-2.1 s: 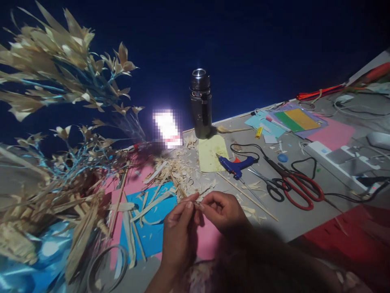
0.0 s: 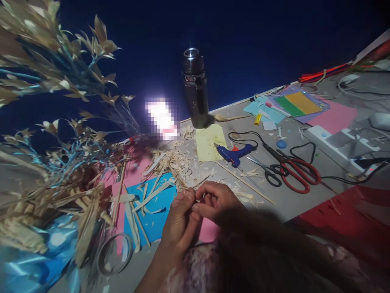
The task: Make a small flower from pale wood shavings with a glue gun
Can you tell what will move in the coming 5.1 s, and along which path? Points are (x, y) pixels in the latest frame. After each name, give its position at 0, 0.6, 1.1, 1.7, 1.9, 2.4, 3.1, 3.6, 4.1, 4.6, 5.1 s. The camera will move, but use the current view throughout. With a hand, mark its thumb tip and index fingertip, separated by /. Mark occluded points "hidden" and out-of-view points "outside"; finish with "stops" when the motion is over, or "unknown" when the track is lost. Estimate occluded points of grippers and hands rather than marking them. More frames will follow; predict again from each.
left hand: (196, 193)/(193, 199) (193, 200)/(194, 193) (197, 203)/(200, 209) (196, 200)/(196, 206) (192, 198)/(193, 203) (194, 198)/(191, 209) (188, 193)/(193, 212) (184, 195)/(192, 210) (191, 192)/(192, 187) (191, 192)/(191, 192) (193, 193)/(191, 196)
right hand: (197, 209)/(199, 205) (208, 203)/(207, 209) (210, 204)/(211, 208) (202, 197)/(200, 199) (203, 198)/(202, 201) (195, 195)/(198, 200) (193, 201)/(198, 207) (192, 203)/(200, 208) (191, 196)/(193, 203) (190, 197)/(194, 205) (194, 194)/(193, 204)

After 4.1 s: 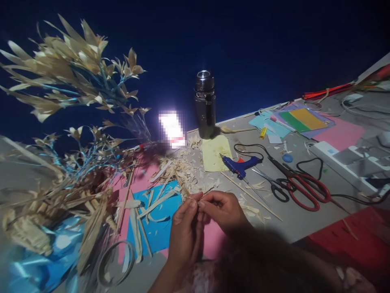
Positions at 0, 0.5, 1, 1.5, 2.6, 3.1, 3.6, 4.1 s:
small wood-shaving flower: (199, 203) (199, 203) (198, 202) (200, 208) (201, 204) (202, 205) (197, 201) (190, 192)
left hand: (199, 201)/(199, 196) (199, 201)/(198, 201) (201, 202)/(198, 205) (201, 207)/(200, 213) (199, 204)/(199, 207) (204, 208)/(202, 213) (197, 203)/(199, 213) (189, 191)/(191, 189)
right hand: (198, 204)/(200, 213) (198, 205)/(201, 215) (201, 203)/(200, 213) (204, 213)/(205, 221) (202, 205)/(206, 207) (201, 207)/(202, 208) (195, 203)/(203, 208) (193, 205)/(192, 202)

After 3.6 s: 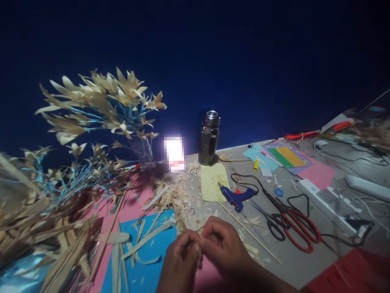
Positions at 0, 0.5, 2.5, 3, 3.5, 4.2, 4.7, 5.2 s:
small wood-shaving flower: (199, 238) (193, 226) hidden hidden hidden (183, 229) (189, 229) (189, 232)
pale wood-shaving petal: hidden hidden hidden (198, 163) (196, 177) (195, 219) (191, 226) (192, 228)
left hand: (201, 240)/(201, 253) (194, 225)/(193, 222) (188, 237)/(187, 250) unknown
right hand: (198, 240)/(206, 246) (196, 243)/(193, 238) (197, 170)/(197, 166) (199, 163)/(199, 167) (193, 175)/(204, 180) (197, 218)/(197, 223) (188, 231)/(193, 232) (191, 222)/(198, 226)

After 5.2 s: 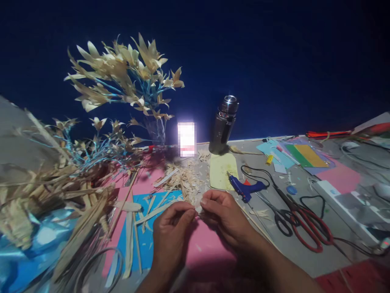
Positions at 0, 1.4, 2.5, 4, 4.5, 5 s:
blue hot glue gun: (244, 189) (244, 189) (246, 185) (239, 202) stops
small wood-shaving flower: (196, 210) (197, 209) (210, 183) (214, 183) stops
left hand: (194, 210)/(191, 212) (196, 207)/(193, 214) (213, 180)/(205, 186) (217, 178)/(211, 187) stops
right hand: (199, 201)/(205, 206) (206, 207)/(207, 210) (256, 191)/(246, 181) (244, 209)/(234, 200) (245, 207)/(234, 201) (245, 207)/(236, 204)

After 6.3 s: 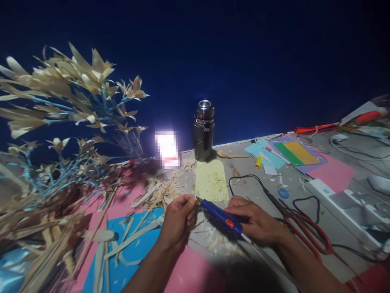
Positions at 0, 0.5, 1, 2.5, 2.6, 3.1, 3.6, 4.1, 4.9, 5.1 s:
blue hot glue gun: (222, 218) (226, 216) (224, 208) (222, 196) stops
small wood-shaving flower: (196, 199) (197, 197) (197, 197) (209, 217) (209, 216) (208, 215) (210, 215) (210, 215) (210, 214) (212, 218)
left hand: (197, 196)/(195, 205) (197, 196)/(194, 204) (199, 200)/(197, 207) (205, 213)/(203, 222) (204, 214)/(202, 223) (205, 212)/(203, 216) (211, 217)/(204, 219) (209, 215)/(203, 215) (210, 216)/(208, 222) (211, 217)/(209, 219)
right hand: (229, 225)/(228, 229) (231, 223)/(228, 228) (234, 217)/(227, 203) (211, 215)/(212, 215) (212, 216)/(211, 214) (210, 215)/(208, 212) (211, 213)/(212, 215) (210, 212)/(211, 215) (210, 219)/(211, 218) (212, 215)/(214, 217)

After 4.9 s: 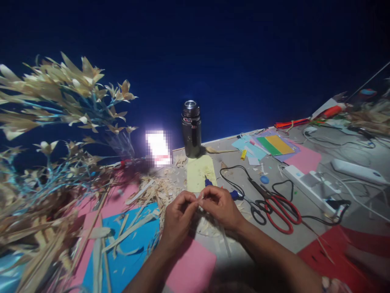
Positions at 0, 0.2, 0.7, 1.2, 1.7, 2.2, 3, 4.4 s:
small wood-shaving flower: (199, 200) (201, 203) (201, 202) (198, 200) (199, 198) (195, 197) (188, 195) hidden
left hand: (199, 202)/(197, 207) (199, 202)/(198, 204) (198, 200)/(197, 208) (198, 201)/(196, 206) (197, 201)/(195, 207) (193, 197)/(190, 201) (190, 197)/(186, 199) unknown
right hand: (198, 203)/(200, 203) (200, 200)/(202, 202) (202, 200)/(203, 200) (207, 189)/(206, 195) (202, 193)/(201, 196) (206, 187)/(205, 195) (210, 181)/(211, 192) (171, 161)/(172, 157)

